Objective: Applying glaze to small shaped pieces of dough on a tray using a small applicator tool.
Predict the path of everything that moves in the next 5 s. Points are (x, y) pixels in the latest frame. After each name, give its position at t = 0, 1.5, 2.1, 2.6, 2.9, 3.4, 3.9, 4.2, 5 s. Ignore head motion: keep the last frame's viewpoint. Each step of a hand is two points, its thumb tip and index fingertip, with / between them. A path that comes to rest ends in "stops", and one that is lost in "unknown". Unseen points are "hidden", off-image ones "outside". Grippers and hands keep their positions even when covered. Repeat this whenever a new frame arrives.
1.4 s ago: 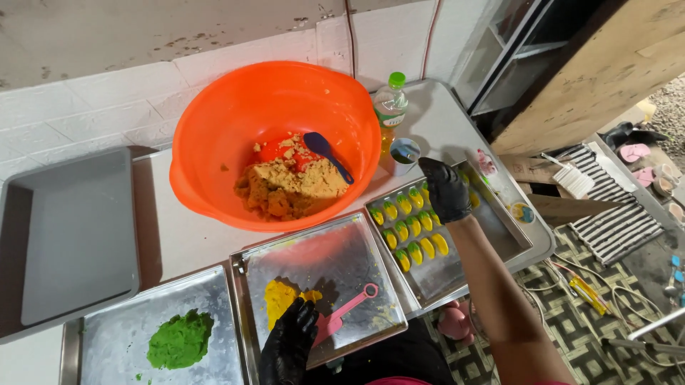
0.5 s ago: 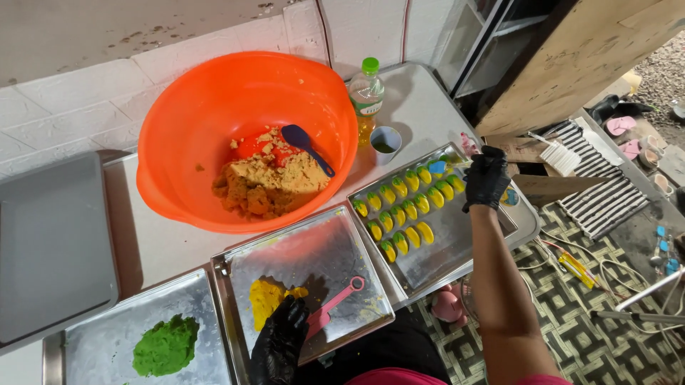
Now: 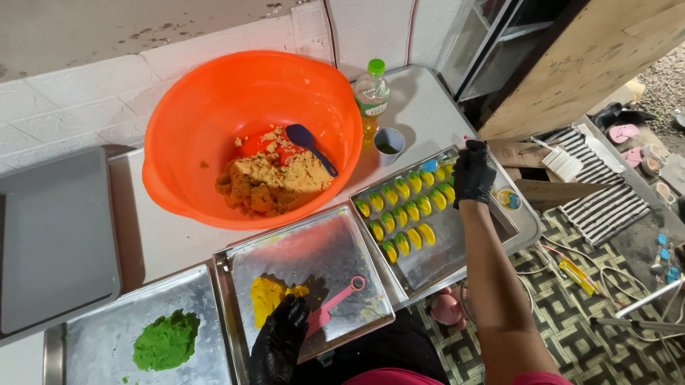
blue silicone brush with clear handle: (451, 161) (455, 197) (458, 187) (470, 190) (450, 177) (451, 181) (460, 195) (440, 155) (409, 154)
left hand: (273, 316)/(289, 300) (276, 317)/(291, 301) (282, 355)/(298, 332) (277, 317)/(291, 301) (279, 315)/(293, 299) (280, 314)/(293, 299) (280, 317)/(292, 302) (278, 320)/(292, 303) (270, 323)/(285, 304)
right hand: (478, 152)/(471, 144) (476, 200)/(473, 191) (475, 197)/(470, 189) (487, 197)/(477, 185) (456, 187)/(452, 175) (464, 187)/(458, 177) (479, 195)/(471, 185) (458, 168)/(449, 157) (426, 159)/(413, 152)

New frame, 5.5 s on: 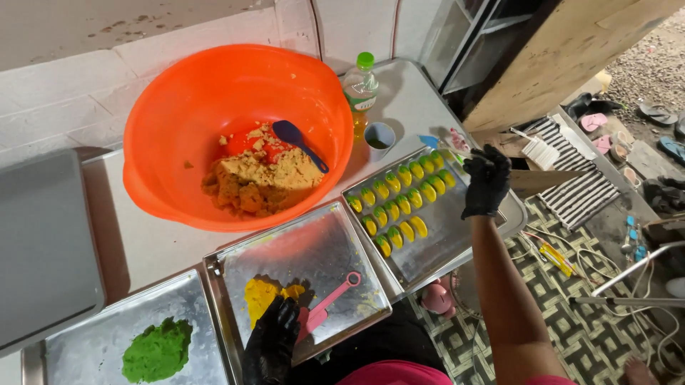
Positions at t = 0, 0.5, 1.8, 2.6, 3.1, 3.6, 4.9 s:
blue silicone brush with clear handle: (458, 152) (458, 159) (442, 158) (451, 167) (469, 199) (472, 200) (370, 283)
metal tray of yellow and green shaped dough pieces: (423, 215) (423, 215) (423, 215) (423, 215) (417, 210) (422, 211) (292, 291)
left hand: (263, 316)/(278, 301) (267, 312)/(280, 296) (255, 322)/(271, 301) (273, 316)/(283, 301) (378, 269)/(364, 251) (394, 259)/(381, 239) (226, 348)/(208, 317)
right hand: (476, 159)/(483, 151) (481, 148)/(483, 150) (461, 153)/(457, 149) (477, 164)/(479, 157) (470, 179)/(477, 172) (481, 176)/(475, 175) (383, 243)/(374, 248)

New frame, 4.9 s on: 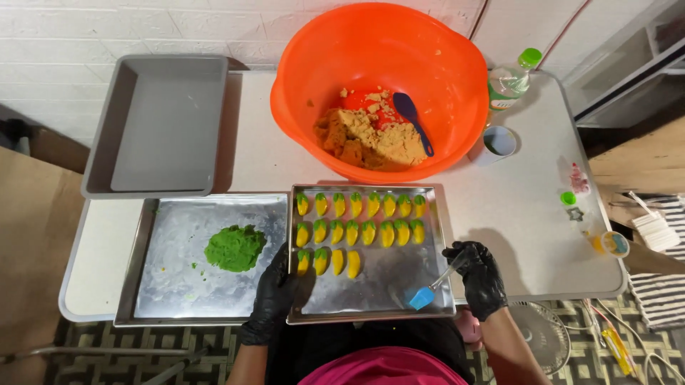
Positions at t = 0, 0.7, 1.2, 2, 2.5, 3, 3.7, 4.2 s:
blue silicone brush with clear handle: (443, 278) (509, 140) (511, 156) (432, 236) (412, 250) (429, 242) (463, 228) (498, 144)
metal tray of yellow and green shaped dough pieces: (369, 252) (368, 256) (368, 256) (370, 271) stops
left hand: (296, 275)/(291, 243) (291, 273)/(285, 246) (293, 270)/(292, 249) (294, 293)/(291, 264) stops
right hand: (473, 247)/(460, 248) (517, 140)/(514, 129) (521, 160)/(514, 146) (447, 256)/(447, 251) (419, 277)/(416, 273) (443, 266)/(438, 262) (502, 230)/(489, 231) (505, 153)/(499, 135)

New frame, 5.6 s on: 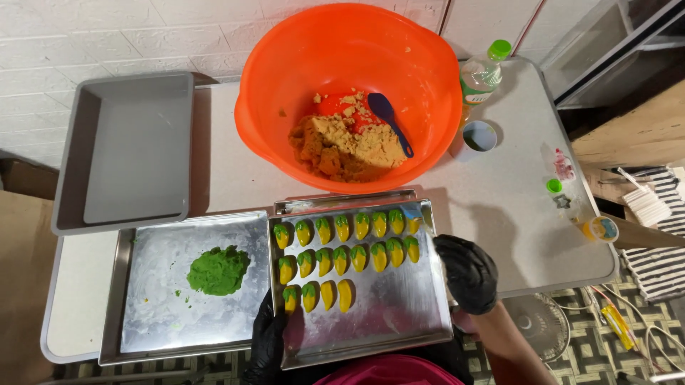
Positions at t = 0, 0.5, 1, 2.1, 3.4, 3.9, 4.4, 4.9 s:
blue silicone brush with clear handle: (430, 231) (424, 244) (427, 240) (497, 161) (436, 235) (435, 231) stops
right hand: (464, 246)/(458, 245) (445, 298)/(431, 268) (427, 267)/(420, 256) (514, 184)/(506, 171) (457, 255)/(447, 247) (453, 300)/(433, 268) (455, 307)/(438, 265) (445, 268)/(436, 255)

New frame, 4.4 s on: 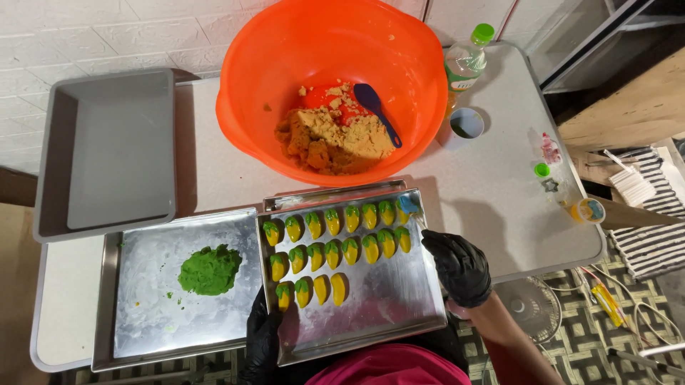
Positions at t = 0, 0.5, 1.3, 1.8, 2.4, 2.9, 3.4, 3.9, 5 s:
blue silicone brush with clear handle: (421, 226) (420, 222) (433, 231) (468, 178) (411, 279) (408, 278) (408, 278) (413, 272) (477, 139)
right hand: (445, 294)/(428, 253) (435, 256)/(425, 244) (456, 266)/(452, 244) (506, 170)/(515, 161) (425, 254)/(422, 248) (405, 255)/(407, 220) (428, 243)/(415, 230) (433, 262)/(426, 256) (494, 147)/(488, 138)

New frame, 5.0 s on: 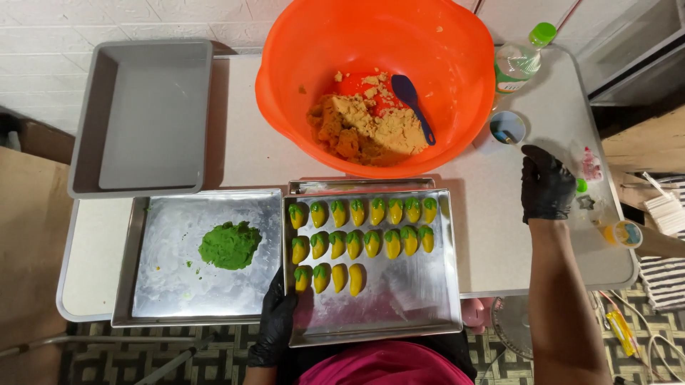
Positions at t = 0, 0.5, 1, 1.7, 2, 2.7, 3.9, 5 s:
blue silicone brush with clear handle: (518, 144) (400, 232) (317, 279) (321, 265) (320, 290) (320, 286) (337, 267) (527, 138)
right hand: (535, 155)/(530, 145) (439, 243)/(443, 231) (332, 306)/(328, 297) (333, 300)/(329, 286) (331, 320)/(326, 307) (332, 315)/(327, 305) (355, 305)/(349, 295) (542, 145)/(540, 137)

